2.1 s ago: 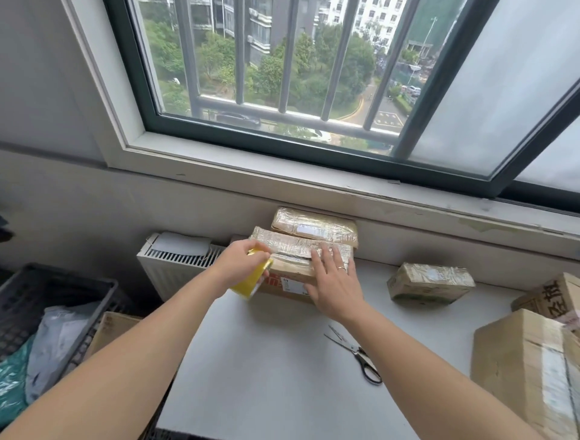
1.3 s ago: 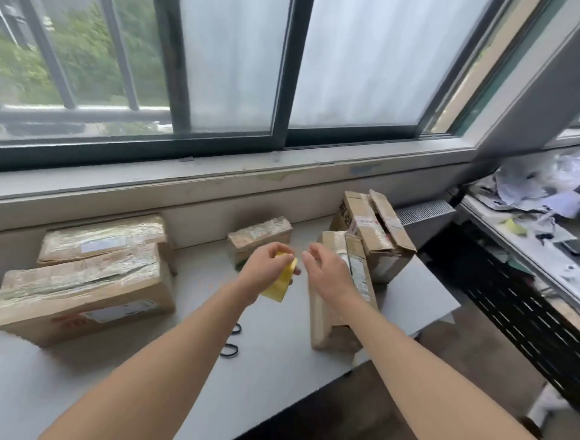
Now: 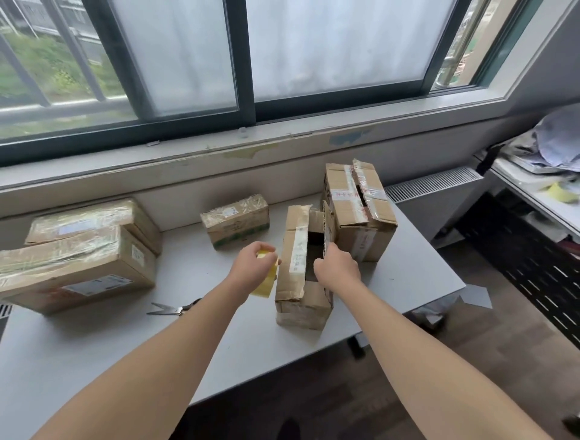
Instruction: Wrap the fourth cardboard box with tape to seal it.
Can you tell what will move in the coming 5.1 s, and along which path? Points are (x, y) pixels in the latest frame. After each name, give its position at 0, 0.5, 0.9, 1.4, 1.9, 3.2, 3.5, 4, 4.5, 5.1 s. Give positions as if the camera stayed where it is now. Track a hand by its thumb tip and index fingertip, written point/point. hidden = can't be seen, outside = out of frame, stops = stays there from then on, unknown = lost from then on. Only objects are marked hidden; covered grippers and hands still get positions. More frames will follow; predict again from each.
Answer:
yellow packing tape roll: (266, 276) (212, 287) (52, 313) outside outside (27, 370) (29, 370) (35, 364) (37, 367) (65, 319)
cardboard box with white label across its flaps: (304, 269) (262, 273) (132, 300) (56, 339) (88, 378) (151, 317) stops
left hand: (274, 251)/(276, 247) (223, 258)/(224, 255) (58, 276)/(65, 272) outside outside (39, 323)/(51, 326) (46, 321)/(57, 326) (57, 316)/(67, 323) (62, 320)/(68, 328) (68, 278)/(85, 282)
right hand: (326, 261)/(329, 252) (283, 258)/(281, 249) (152, 278)/(160, 261) (70, 304)/(81, 292) (96, 341)/(101, 334) (146, 313)/(138, 285) (139, 310)/(138, 281) (159, 294)/(148, 293) (160, 302)/(144, 297) (111, 271)/(122, 282)

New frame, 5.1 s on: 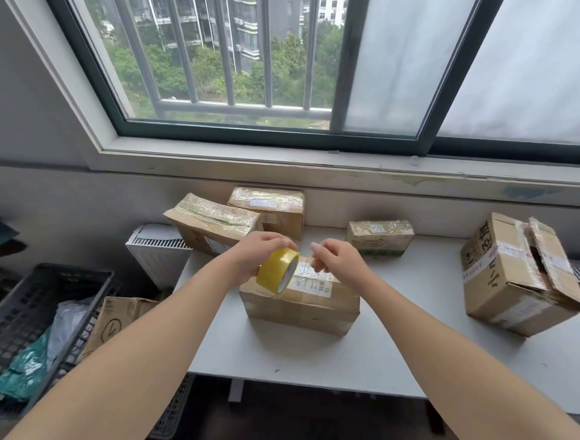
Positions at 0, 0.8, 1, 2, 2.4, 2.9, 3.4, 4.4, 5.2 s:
yellow packing tape roll: (278, 270) (292, 245) (299, 245) (325, 265) (321, 258) (284, 240) (258, 236) (242, 239) (273, 231)
cardboard box with white label across its flaps: (301, 298) (301, 298) (301, 298) (301, 298) (301, 298) (301, 298) (303, 292) (318, 296) (330, 291)
left hand: (289, 241)/(298, 248) (258, 235)/(264, 234) (259, 233)/(271, 238) (223, 252)/(223, 253) (237, 259)/(237, 258) (238, 267)/(238, 266) (254, 274)/(254, 275) (264, 278)/(259, 278) (285, 296)/(283, 260)
right hand: (312, 247)/(313, 258) (284, 236)/(294, 245) (298, 234)/(303, 242) (292, 241)/(323, 250) (291, 238)/(320, 244) (257, 226)/(280, 228) (233, 225)/(251, 223) (220, 224)/(235, 223) (249, 221)/(270, 218)

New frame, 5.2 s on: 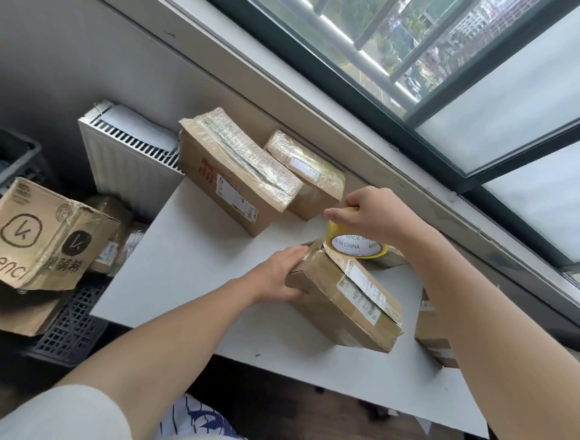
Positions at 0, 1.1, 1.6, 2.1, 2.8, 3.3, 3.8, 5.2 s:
yellow packing tape roll: (357, 240) (463, 278) (502, 275) (521, 291) (481, 318) (432, 318) (403, 315) (452, 326)
cardboard box with white label across its flaps: (344, 299) (358, 294) (386, 310) (398, 323) (398, 324) (390, 322) (378, 313) (382, 310)
left hand: (311, 296)/(310, 249) (355, 297)/(371, 232) (431, 325)/(425, 263) (459, 312)/(431, 286) (445, 311)/(428, 286) (406, 281)/(402, 281) (374, 323)/(351, 272) (354, 329)/(366, 271)
right hand: (327, 210)/(359, 222) (455, 244)/(441, 251) (483, 255)/(479, 250) (512, 275)/(501, 268) (453, 294)/(478, 302) (407, 294)/(421, 296) (380, 290)/(401, 296) (432, 309)/(443, 311)

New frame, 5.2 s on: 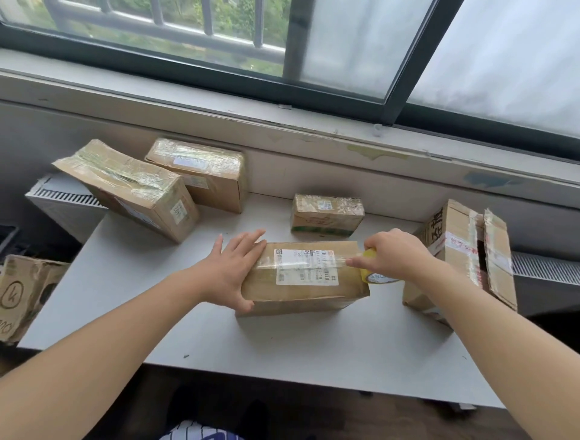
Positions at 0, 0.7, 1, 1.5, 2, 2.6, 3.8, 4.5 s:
yellow packing tape roll: (380, 270) (383, 270) (382, 271) (382, 270) (375, 271) (377, 271) (371, 284) (362, 287)
cardboard box with white label across its flaps: (302, 277) (305, 272) (304, 272) (306, 271) (301, 271) (300, 264) (290, 254) (287, 248)
left hand: (254, 303)/(264, 239) (260, 293)/(261, 258) (273, 298)/(280, 260) (268, 297)/(268, 260) (321, 296)/(322, 254) (313, 290)/(315, 231) (344, 299)/(353, 247) (305, 279)/(304, 220)
right hand: (343, 257)/(372, 258) (344, 253)/(373, 257) (341, 253)/(369, 257) (342, 253)/(372, 258) (337, 253)/(365, 254) (344, 251)/(370, 256) (350, 263)/(366, 274) (342, 261)/(357, 280)

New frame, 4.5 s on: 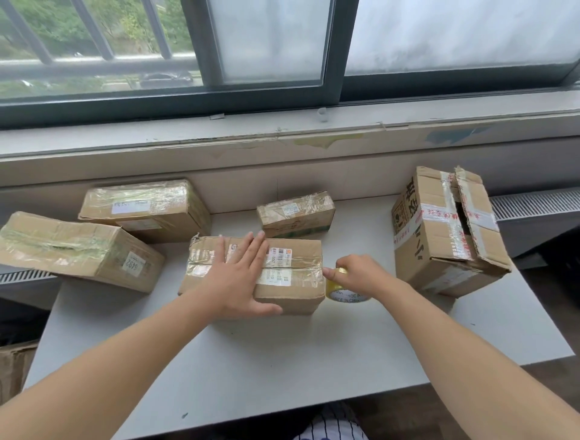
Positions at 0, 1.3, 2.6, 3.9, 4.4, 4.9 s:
yellow packing tape roll: (348, 288) (242, 235) (361, 237) (340, 259) (224, 247) (148, 293)
cardboard box with white label across its flaps: (256, 275) (254, 282) (269, 265) (262, 273) (210, 285) (195, 307)
left hand: (283, 303)/(267, 237) (218, 254)/(226, 214) (231, 223)/(230, 217) (317, 278)/(315, 209) (184, 300)/(187, 228) (153, 339)/(135, 266)
right hand: (321, 267)/(342, 280) (208, 210)/(235, 221) (303, 232)/(353, 225) (305, 226)/(339, 245) (194, 241)/(228, 240) (117, 291)/(149, 288)

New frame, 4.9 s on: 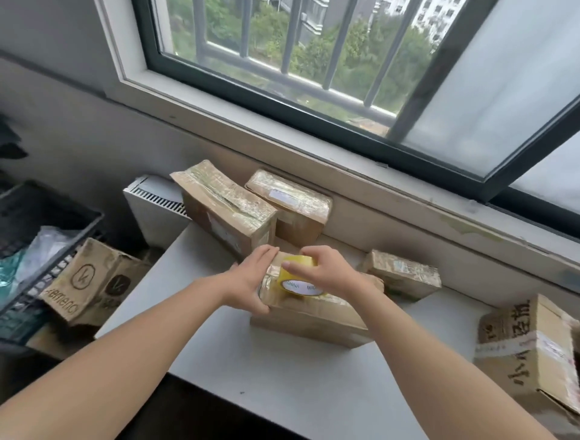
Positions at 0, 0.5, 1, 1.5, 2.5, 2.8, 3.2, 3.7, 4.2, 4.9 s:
yellow packing tape roll: (302, 277) (410, 292) (417, 318) (416, 336) (405, 340) (404, 340) (397, 343) (397, 341) (406, 266) (398, 267)
cardboard box with white label across its flaps: (313, 307) (318, 301) (326, 304) (327, 305) (325, 300) (330, 302) (324, 302) (317, 292) (360, 302) (333, 291)
left hand: (271, 314)/(279, 247) (272, 315)/(282, 250) (278, 317)/(292, 253) (280, 317)/(295, 251) (390, 348)/(385, 290) (326, 315)/(321, 261) (349, 338)/(339, 266) (357, 338)/(387, 297) (348, 306)/(358, 232) (317, 293)/(328, 230)
right hand: (282, 262)/(303, 273) (379, 271)/(412, 277) (393, 294)/(423, 308) (389, 308)/(419, 323) (384, 308)/(403, 330) (383, 307)/(403, 330) (379, 306)/(396, 333) (381, 306)/(398, 333) (406, 244)/(412, 262) (376, 231)/(412, 254)

